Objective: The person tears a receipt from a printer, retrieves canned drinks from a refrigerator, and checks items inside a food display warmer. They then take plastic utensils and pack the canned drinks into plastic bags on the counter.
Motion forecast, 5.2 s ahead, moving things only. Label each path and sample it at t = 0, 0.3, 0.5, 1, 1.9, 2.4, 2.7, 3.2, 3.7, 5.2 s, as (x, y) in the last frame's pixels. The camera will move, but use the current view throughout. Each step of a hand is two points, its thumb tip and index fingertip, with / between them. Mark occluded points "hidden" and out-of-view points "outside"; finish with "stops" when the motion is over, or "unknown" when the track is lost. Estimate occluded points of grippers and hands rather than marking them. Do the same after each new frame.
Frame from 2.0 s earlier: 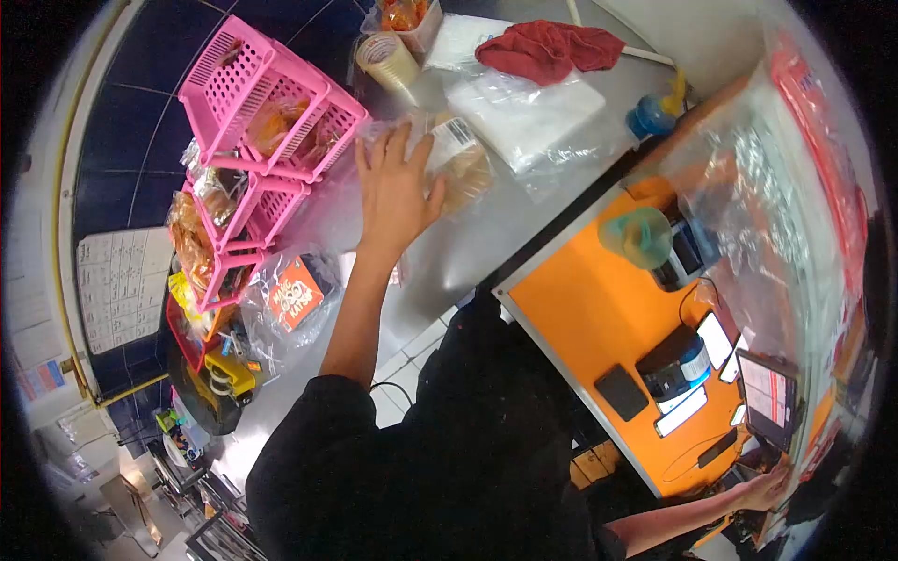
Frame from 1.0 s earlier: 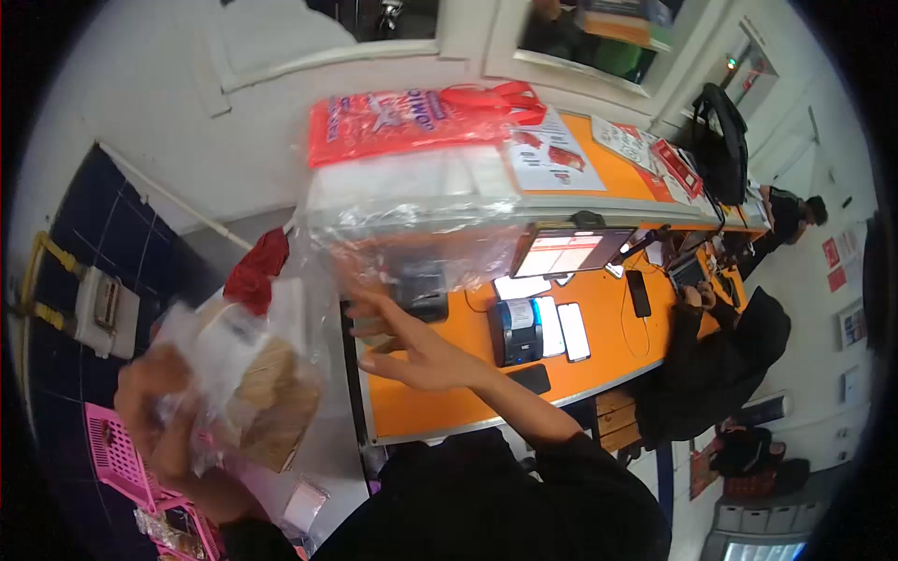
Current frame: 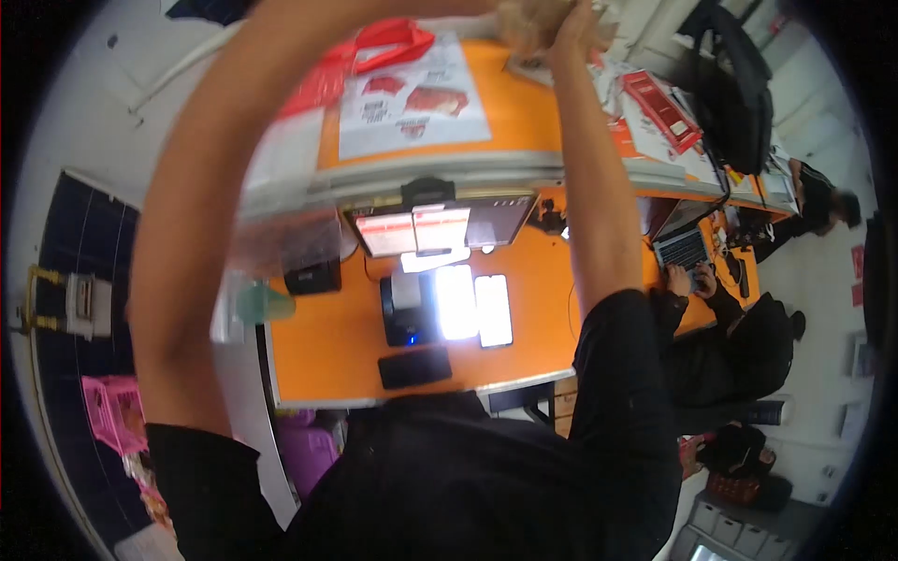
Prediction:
clear plastic bag with brown food box: (547, 27) (534, 53) hidden hidden hidden hidden hidden hidden hidden hidden
white printed receipt: (406, 290) (406, 290) (406, 290) (411, 286) (405, 278) (406, 277) (406, 277) (405, 281) (409, 322) outside
left hand: outside (305, 25)/outside (202, 166)/(212, 117) (381, 383)/(383, 356) (415, 369)/(404, 338) (420, 370)/(405, 339) (420, 370)/(404, 339) (420, 369)/(404, 339) (420, 370)/(405, 337) outside
right hand: outside/(582, 9) outside/(544, 0) outside/(552, 7) (414, 273)/(437, 269) (404, 273)/(410, 264) (404, 271)/(406, 262) (404, 272)/(407, 265) (404, 274)/(410, 272) (426, 322)/(418, 317) outside

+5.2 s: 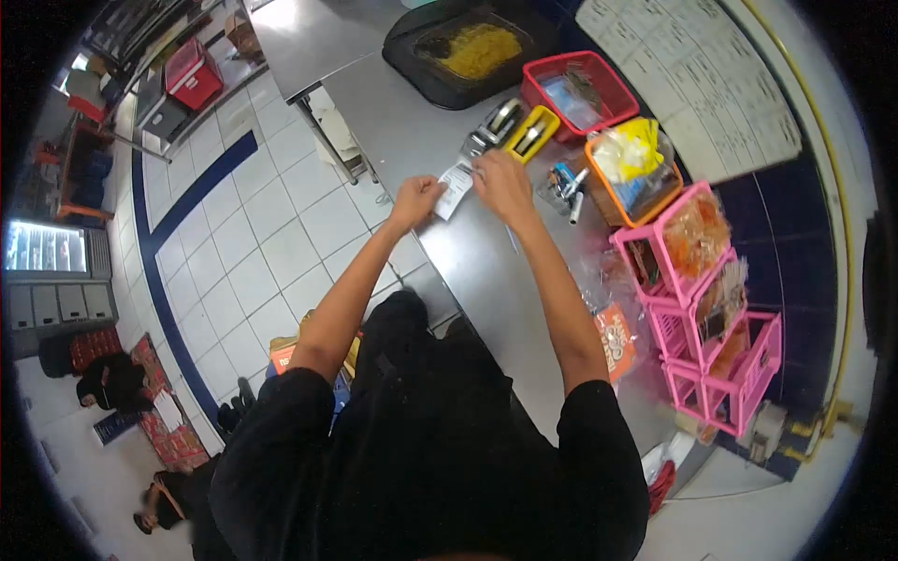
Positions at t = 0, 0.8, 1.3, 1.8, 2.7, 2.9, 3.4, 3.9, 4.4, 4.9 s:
white printed receipt: (453, 191) (442, 159) (435, 164) (435, 164) (435, 164) (435, 164) hidden hidden hidden hidden
orange sauce packet: hidden hidden hidden hidden hidden hidden (385, 23) (150, 104) (88, 131) (62, 125)
left hand: (445, 186)/(444, 198) (430, 159)/(421, 164) (399, 169)/(382, 172) (392, 170)/(388, 178) (342, 183)/(342, 187) (313, 184)/(313, 187) (228, 160)/(229, 164) (182, 259)/(183, 264) (140, 238)/(142, 241) (111, 223)/(110, 225)
right hand: (476, 176)/(479, 166) (462, 146)/(454, 137) (705, 225)/(711, 226) (720, 218)/(720, 223) (706, 274)/(712, 274) (722, 258)/(732, 264) (369, 13)/(377, 8) (131, 100)/(134, 96) (76, 129)/(79, 127) (57, 123)/(58, 124)

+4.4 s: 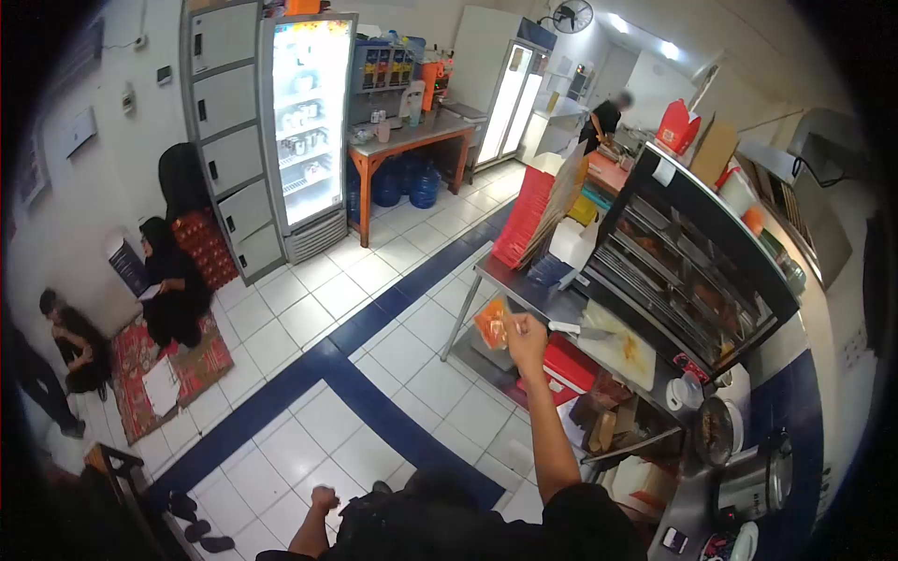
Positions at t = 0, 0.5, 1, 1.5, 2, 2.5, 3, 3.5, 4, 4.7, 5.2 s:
orange sauce packet: (492, 323) (486, 158) (539, 143) (582, 154) (563, 183) (563, 183) (563, 183) hidden hidden hidden hidden
left hand: (335, 496)/(332, 495) (341, 375)/(337, 371) (341, 298)/(338, 299) (385, 211)/(386, 215) (402, 219)/(401, 222) (451, 228)/(450, 228) (410, 310)/(411, 314) (459, 383)/(459, 387) (547, 452)/(547, 454) (604, 513)/(601, 516) outside
right hand: (504, 318)/(507, 323) (494, 150)/(491, 154) (539, 131)/(536, 134) (581, 138)/(583, 148) (483, 217)/(482, 222) (372, 284)/(369, 289) (420, 339)/(423, 343) (522, 311)/(510, 324) (612, 334)/(607, 337) (686, 405)/(679, 403) (711, 505)/(714, 503)

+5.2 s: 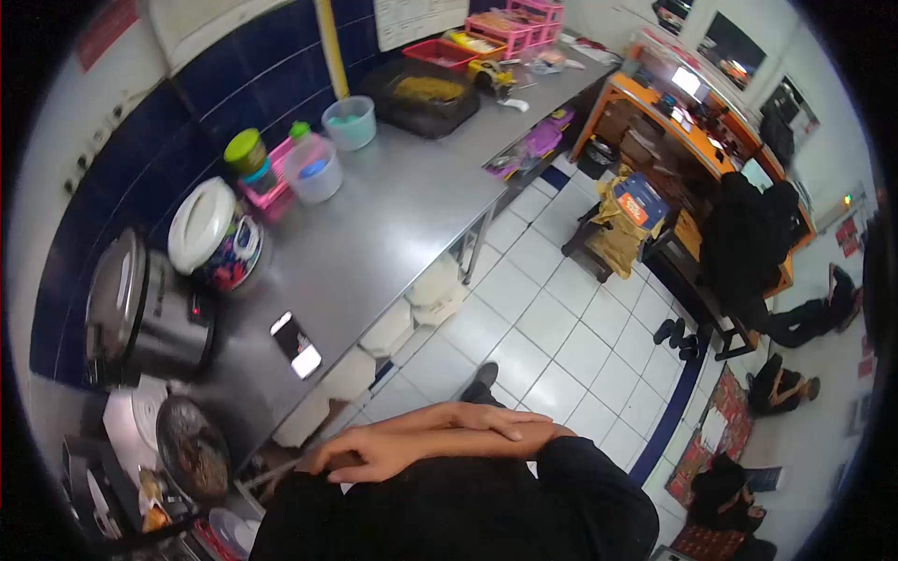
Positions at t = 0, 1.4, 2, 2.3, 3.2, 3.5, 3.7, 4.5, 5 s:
left hand: (519, 429)/(535, 426) (642, 156)/(649, 169) (644, 115)/(651, 125) (636, 93)/(643, 101) (614, 82)/(613, 85) (591, 106)/(585, 106) (574, 136)/(565, 136) (635, 439)/(621, 436) (606, 544)/(600, 541)
right hand: (337, 479)/(318, 471) (566, 91)/(558, 96) (570, 71)/(566, 74) (569, 61)/(567, 64) (602, 112)/(598, 115) (661, 184)/(655, 185) (676, 207)/(670, 210) (712, 352)/(706, 355) (719, 505)/(708, 501)

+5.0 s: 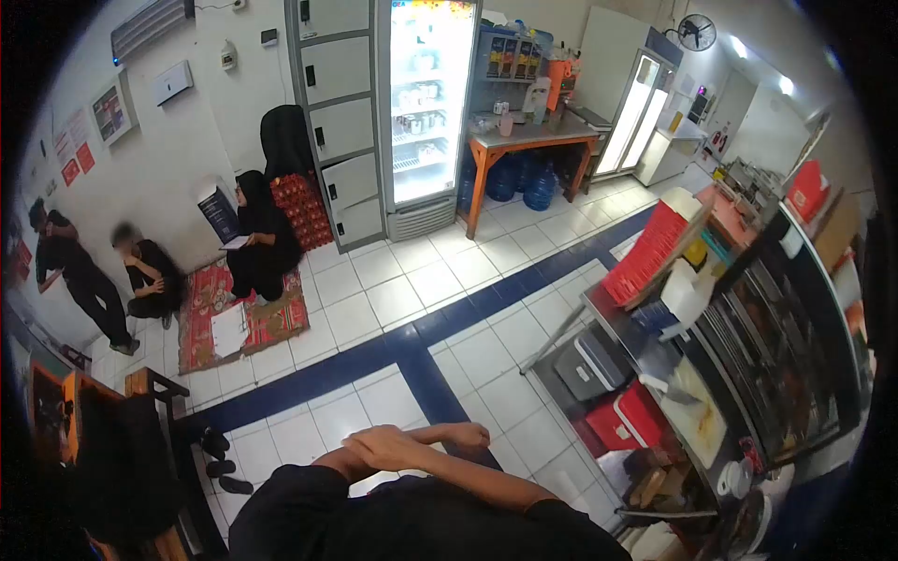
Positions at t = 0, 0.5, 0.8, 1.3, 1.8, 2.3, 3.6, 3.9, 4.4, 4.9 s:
glass refrigerator door: (427, 101) (427, 101) (427, 101) (429, 88) (433, 91) (534, 94) (552, 110) (556, 115) (556, 115) (568, 129)
left hand: (483, 444)/(482, 446) (398, 330)/(396, 331) (382, 351)/(375, 355) (359, 228)/(360, 232) (372, 196)/(373, 202) (415, 74)/(414, 69) (452, 31)/(449, 28) (454, 106)/(455, 103) (438, 95)/(437, 89) (436, 96)/(435, 93)
right hand: (350, 445)/(354, 448) (410, 262)/(421, 266) (416, 148)/(413, 143) (385, 90)/(390, 86) (387, 91)/(392, 90) (444, 130)/(455, 122) (514, 124)/(523, 123) (518, 133)/(530, 129) (514, 131)/(528, 125) (535, 160)/(534, 145)

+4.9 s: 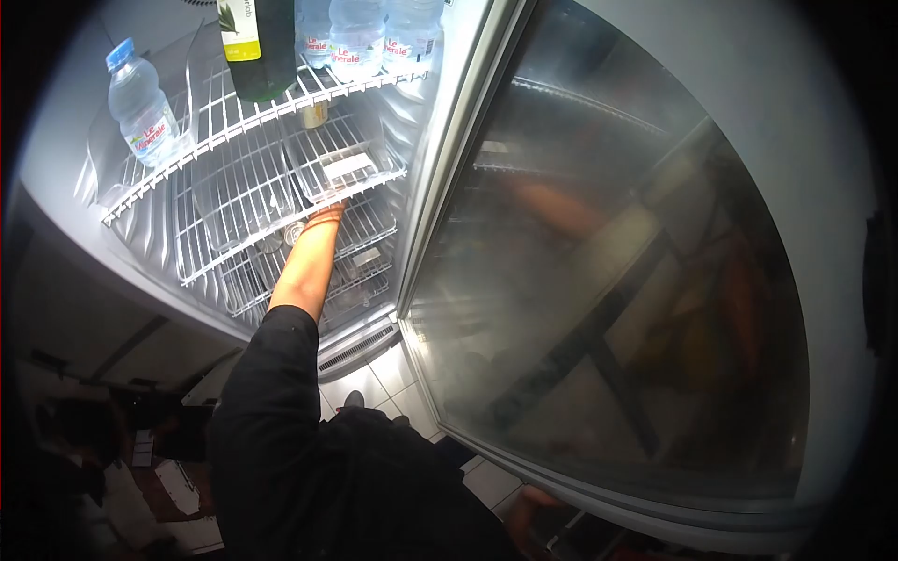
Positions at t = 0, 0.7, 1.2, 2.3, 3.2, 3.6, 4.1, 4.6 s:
glass refrigerator door: (631, 280) (532, 332) (230, 364) hidden hidden hidden hidden hidden
silver and pale yellow drink can: hidden (316, 392) (246, 546) hidden hidden hidden hidden hidden
left hand: (350, 184)/(347, 173) (321, 402)/(303, 399) (260, 547)/(244, 552) unknown
right hand: (566, 472)/(577, 466) (489, 497)/(492, 472) (247, 437)/(258, 406) unknown

